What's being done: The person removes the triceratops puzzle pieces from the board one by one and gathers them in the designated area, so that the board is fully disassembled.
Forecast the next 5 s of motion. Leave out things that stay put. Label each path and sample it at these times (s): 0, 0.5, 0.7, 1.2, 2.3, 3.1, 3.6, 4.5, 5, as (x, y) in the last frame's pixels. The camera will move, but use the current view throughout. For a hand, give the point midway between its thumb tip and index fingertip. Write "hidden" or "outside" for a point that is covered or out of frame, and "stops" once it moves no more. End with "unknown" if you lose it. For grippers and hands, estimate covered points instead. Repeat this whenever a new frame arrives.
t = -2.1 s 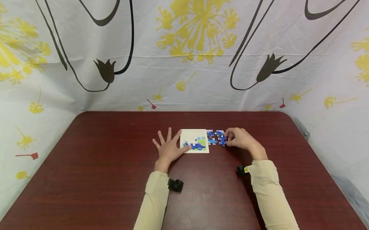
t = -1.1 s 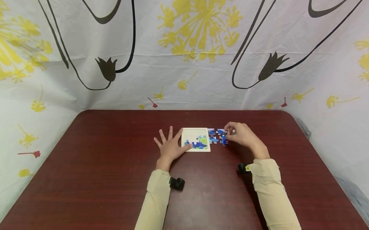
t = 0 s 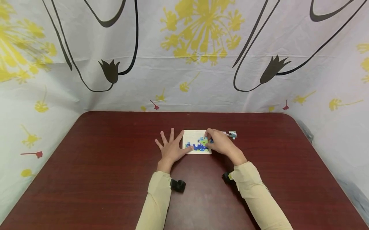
green and light blue puzzle piece: (204, 141) (203, 141) (203, 141) (204, 140) (235, 136) (236, 143) stops
right hand: (208, 142) (209, 141) (209, 141) (209, 141) (242, 137) (242, 143) (238, 141) (210, 142) (194, 148)

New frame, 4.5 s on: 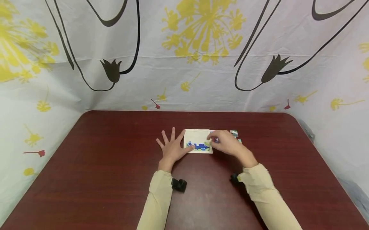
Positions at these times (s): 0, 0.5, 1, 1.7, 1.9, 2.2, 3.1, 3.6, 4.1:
blue puzzle piece with green corner: (190, 145) (190, 147) (190, 146) (191, 144) (204, 138) (219, 149) (217, 151) stops
right hand: (212, 142) (195, 147) (195, 147) (198, 144) (209, 140) (224, 149) (222, 150) (211, 145) (206, 146)

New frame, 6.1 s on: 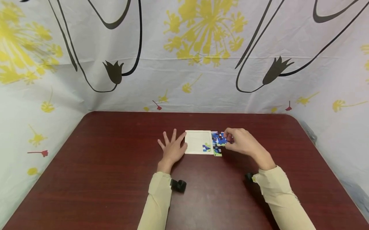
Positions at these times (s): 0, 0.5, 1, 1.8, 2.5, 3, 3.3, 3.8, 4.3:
blue puzzle piece with green edge: (221, 141) (229, 149) (228, 151) stops
blue, white and green puzzle piece: (206, 148) (206, 148) (206, 148) (206, 148) (206, 148) (207, 148) (206, 147) (207, 148) (224, 140)
right hand: (229, 142) (237, 149) (236, 152) (237, 152) (229, 147) (210, 149) (210, 149) (211, 149) (226, 143)

